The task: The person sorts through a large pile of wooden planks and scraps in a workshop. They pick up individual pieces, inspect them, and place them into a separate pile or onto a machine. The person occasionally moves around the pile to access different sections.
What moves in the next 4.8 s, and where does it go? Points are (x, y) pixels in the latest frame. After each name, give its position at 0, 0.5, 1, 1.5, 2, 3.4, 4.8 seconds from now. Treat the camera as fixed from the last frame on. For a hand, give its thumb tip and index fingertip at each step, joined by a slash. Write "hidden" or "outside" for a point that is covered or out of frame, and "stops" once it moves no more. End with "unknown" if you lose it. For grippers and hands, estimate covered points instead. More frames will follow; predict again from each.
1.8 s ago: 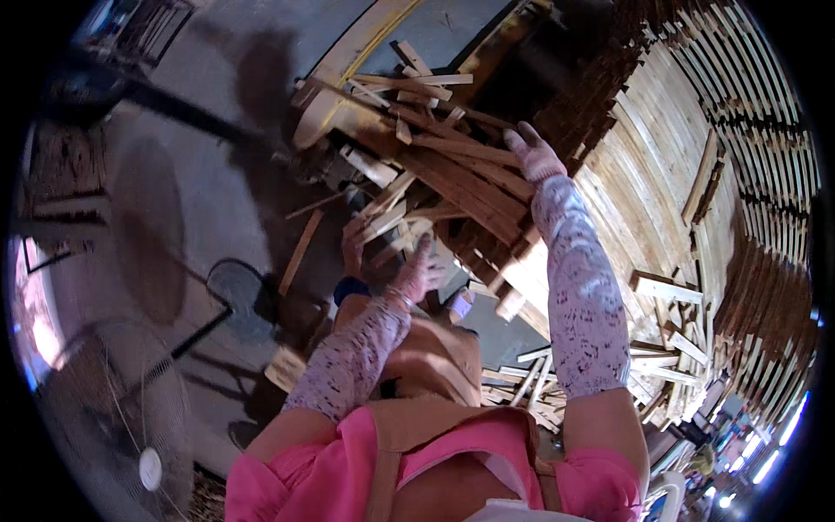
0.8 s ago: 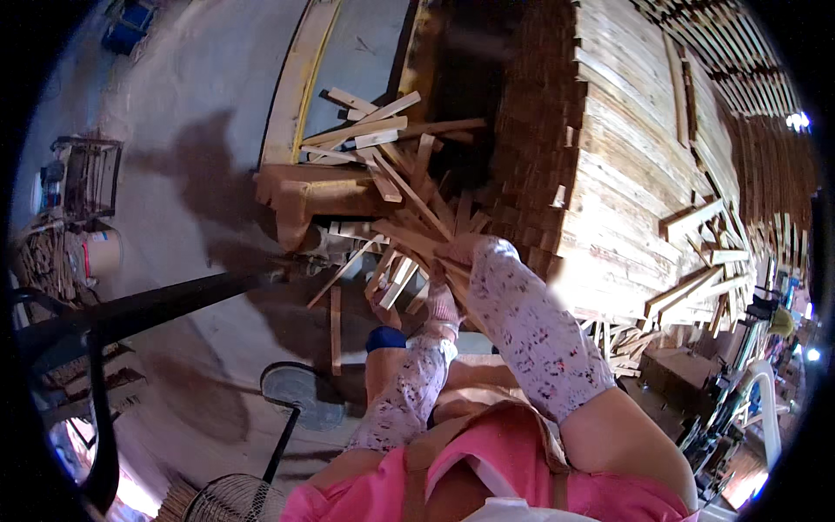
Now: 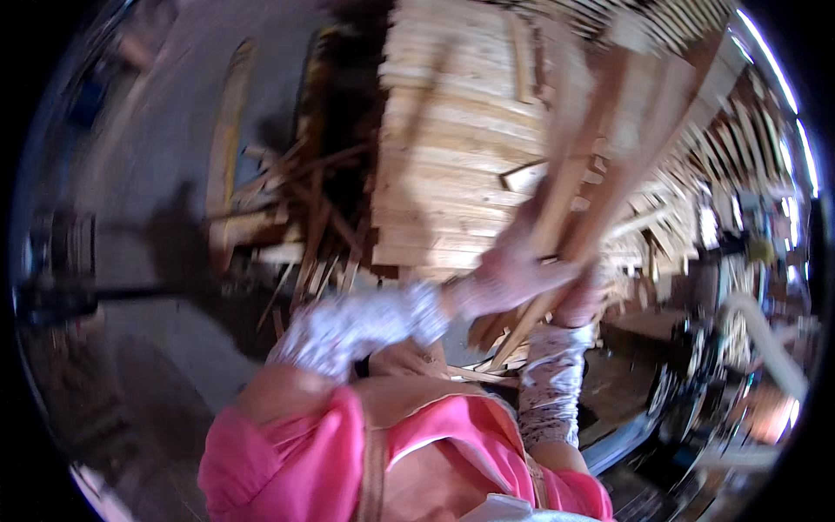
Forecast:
bundle of wooden slats: (317, 228) (317, 228) (321, 222) (316, 240) (400, 181) hidden hidden
bundle of wooden slats: hidden hidden hidden hidden hidden (343, 257) (388, 122)
left hand: (575, 263)/(563, 195) (374, 289)/(360, 262) (328, 255)/(312, 244) (317, 259)/(309, 250) (365, 206)/(367, 186) (312, 298)/(308, 293) (329, 299)/(323, 286)
right hand: (597, 256)/(587, 231) (417, 296)/(424, 266) (340, 210)/(354, 203) (326, 245)/(333, 239) (361, 243)/(387, 213) (335, 275)/(329, 280) (384, 333)/(388, 315)

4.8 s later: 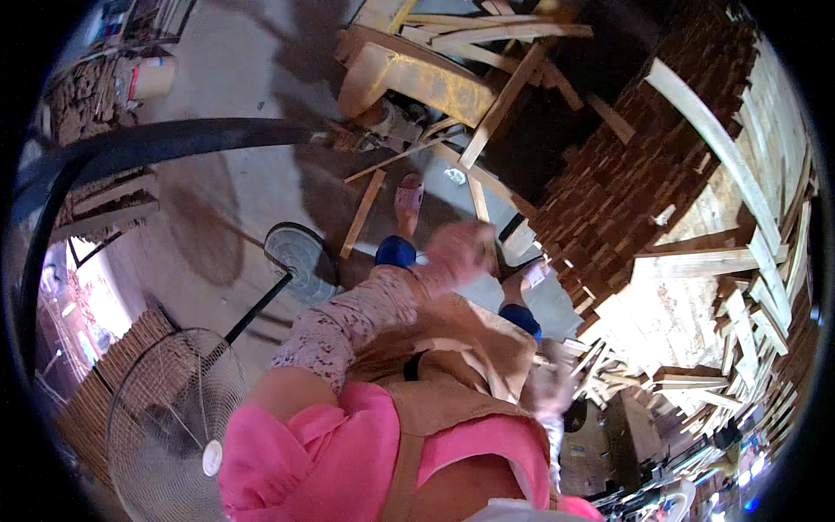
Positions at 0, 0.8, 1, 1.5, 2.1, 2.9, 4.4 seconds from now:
pair of wooden slats: (480, 209) (458, 196) (462, 196) (467, 198) (505, 207) (506, 126) hidden
thin wooden slat: (398, 157) (414, 159) (406, 162) (414, 166) (404, 177) (375, 203) hidden
flat wooden plank: (502, 104) (502, 104) (502, 104) (502, 104) (502, 104) (530, 128) hidden
left hand: (490, 256)/(492, 230) (398, 164)/(389, 157) (383, 170)/(379, 160) (367, 181)/(364, 159) (368, 211)/(360, 205) (341, 265)/(330, 255) (555, 82)/(538, 52)
right hand: (534, 369)/(550, 347) (470, 239)/(480, 229) (478, 246)/(488, 232) (478, 242)/(496, 234) (471, 245)/(482, 238) (426, 234)/(466, 211) (742, 125)/(764, 117)

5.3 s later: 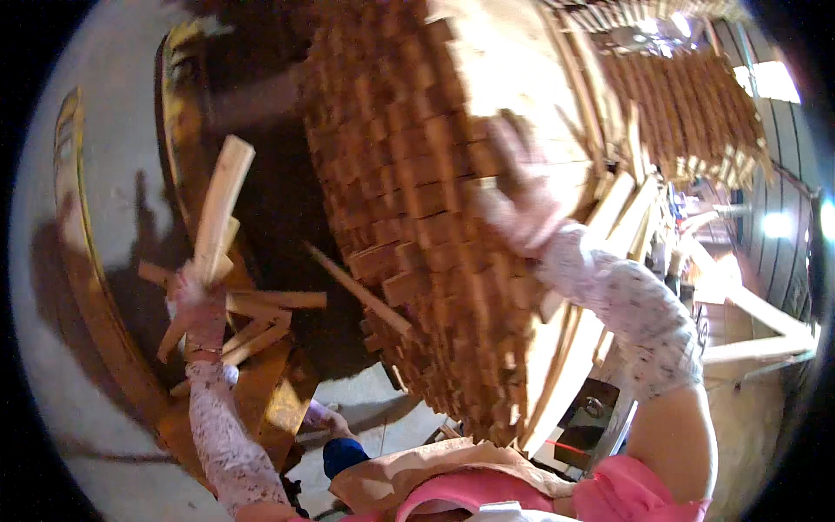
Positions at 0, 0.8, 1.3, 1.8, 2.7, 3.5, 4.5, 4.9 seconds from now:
pair of wooden slats: (241, 350) (222, 366) (250, 312) hidden hidden hidden hidden hidden
bunch of pale wooden slats: (235, 295) (235, 295) (235, 295) (235, 295) (336, 330) (354, 335) hidden (733, 420)
left hand: (215, 269)/(200, 258) (252, 335)/(233, 320) (288, 297)/(259, 261) (453, 248)/(424, 181) (377, 344)/(375, 307) (405, 341)/(403, 310) unknown
right hand: (476, 191)/(492, 118) (497, 180)/(483, 145) (485, 193)/(498, 129) (494, 196)/(505, 132) (488, 207)/(507, 137) (473, 202)/(497, 129) (549, 476)/(507, 441) (642, 469)/(657, 439)

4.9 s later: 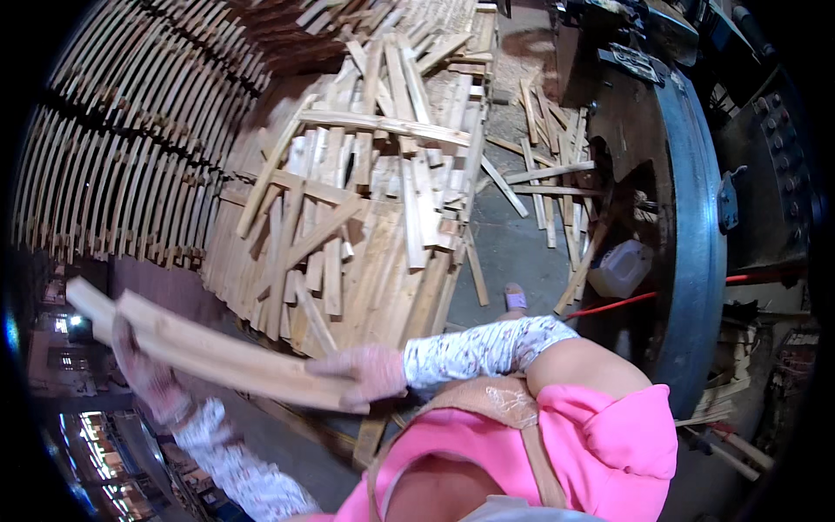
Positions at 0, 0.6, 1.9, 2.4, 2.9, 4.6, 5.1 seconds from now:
bunch of pale wooden slats: (222, 355) (404, 181) (690, 165) (697, 29) (734, 108) hidden hidden
pale wooden slat: hidden (714, 139) (664, 12) (664, 12) (664, 12) hidden hidden
pale wooden slat: hidden hidden hidden hidden hidden (452, 152) (610, 61)
pale wooden slat: hidden hidden hidden hidden hidden (328, 201) (297, 167)
yellowish wooden slat: hidden hidden hidden hidden hidden (386, 114) (363, 76)
left hand: (138, 327)/(121, 304) (340, 92)/(347, 91) (590, 72)/(591, 82) (479, 149)/(479, 162) (443, 184)/(432, 183) (381, 180)/(366, 168) (323, 176)/(321, 161)
right hand: (347, 402)/(314, 366) (697, 228)/(706, 210) (684, 269)/(702, 253) (705, 103)/(711, 104) (714, 182)/(723, 181) (483, 148)/(477, 159) (644, 138)/(646, 114)

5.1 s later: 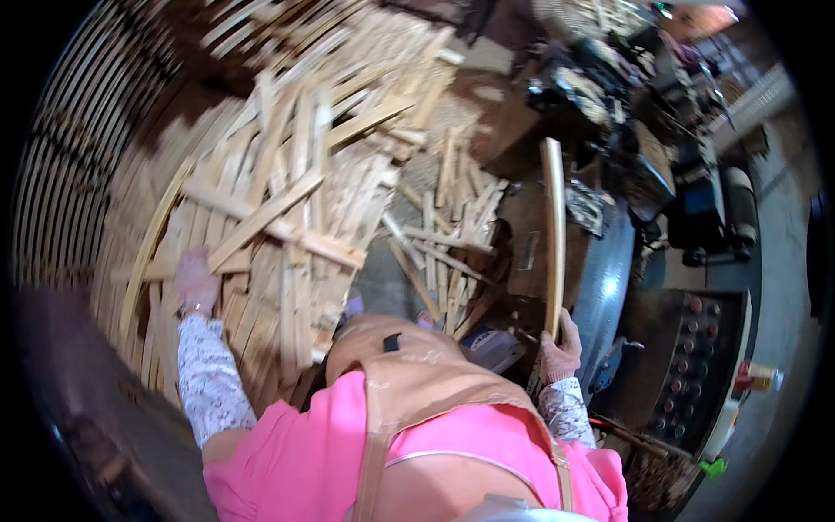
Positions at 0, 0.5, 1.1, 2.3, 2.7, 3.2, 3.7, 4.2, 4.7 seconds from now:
pale wooden slat: (555, 238) (614, 239) hidden hidden hidden hidden hidden hidden hidden
long wooden slat: (150, 241) (192, 11) (614, 247) hidden hidden hidden hidden hidden hidden
pale wooden slat: (176, 268) (196, 136) (531, 138) (608, 281) (617, 246) hidden hidden hidden hidden
yellowish wooden slat: (265, 219) (265, 219) (265, 219) (241, 206) (357, 168) (612, 274) (612, 256) hidden hidden
flat pale wooden plank: (274, 224) (274, 224) (274, 224) (274, 224) (274, 224) (281, 228) (306, 205) (536, 176) (617, 254)
long wooden slat: hidden hidden hidden hidden hidden hidden hidden (207, 207) (220, 164)
left hand: (204, 276)/(202, 253) (212, 150)/(180, 125) (506, 155)/(496, 147) (272, 205)/(272, 179) (405, 208)/(418, 192) (293, 200)/(250, 204) (296, 185)/(275, 184) (204, 240)/(174, 238) (217, 230)/(207, 225)
right hand: (545, 335)/(558, 312) (604, 270)/(606, 267) (558, 321)/(575, 301) (590, 319)/(599, 310) (543, 203)/(540, 190) (573, 345)/(588, 335) (572, 248)/(574, 243) (536, 260)/(539, 247) (604, 284)/(609, 287)

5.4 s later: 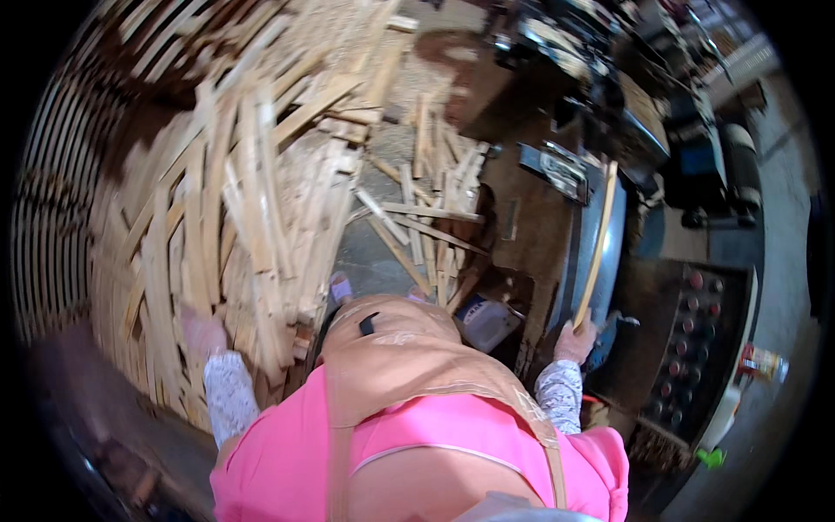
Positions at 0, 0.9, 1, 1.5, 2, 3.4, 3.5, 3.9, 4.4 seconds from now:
long wooden slat: (599, 245) (615, 193) (615, 193) hidden hidden hidden hidden hidden hidden
pale wooden slat: hidden (425, 170) (542, 179) (610, 185) hidden hidden hidden hidden hidden
pale wooden slat: hidden (332, 101) (361, 95) (337, 145) (514, 160) (603, 215) (603, 215) hidden hidden
pale wooden slat: hidden hidden hidden (288, 180) (288, 180) (338, 144) (431, 143) (605, 252) (607, 221)
pale wooden slat: hidden hidden hidden (250, 173) (250, 173) (250, 173) (250, 173) (248, 154) (310, 130)
left hand: (217, 308)/(183, 301) (379, 188)/(384, 172) (392, 190)/(396, 180) (352, 243)/(354, 239) (466, 259)/(468, 238) (345, 177)/(338, 173) (414, 166)/(403, 153) (267, 216)/(233, 206) (339, 216)/(331, 212)
right hand: (567, 317)/(583, 305) (429, 235)/(440, 201) (520, 248)/(538, 226) (606, 192)/(613, 191) (569, 261)/(587, 246) (547, 165)/(551, 158) (480, 172)/(476, 162) (577, 311)/(590, 299) (569, 179)/(571, 171)

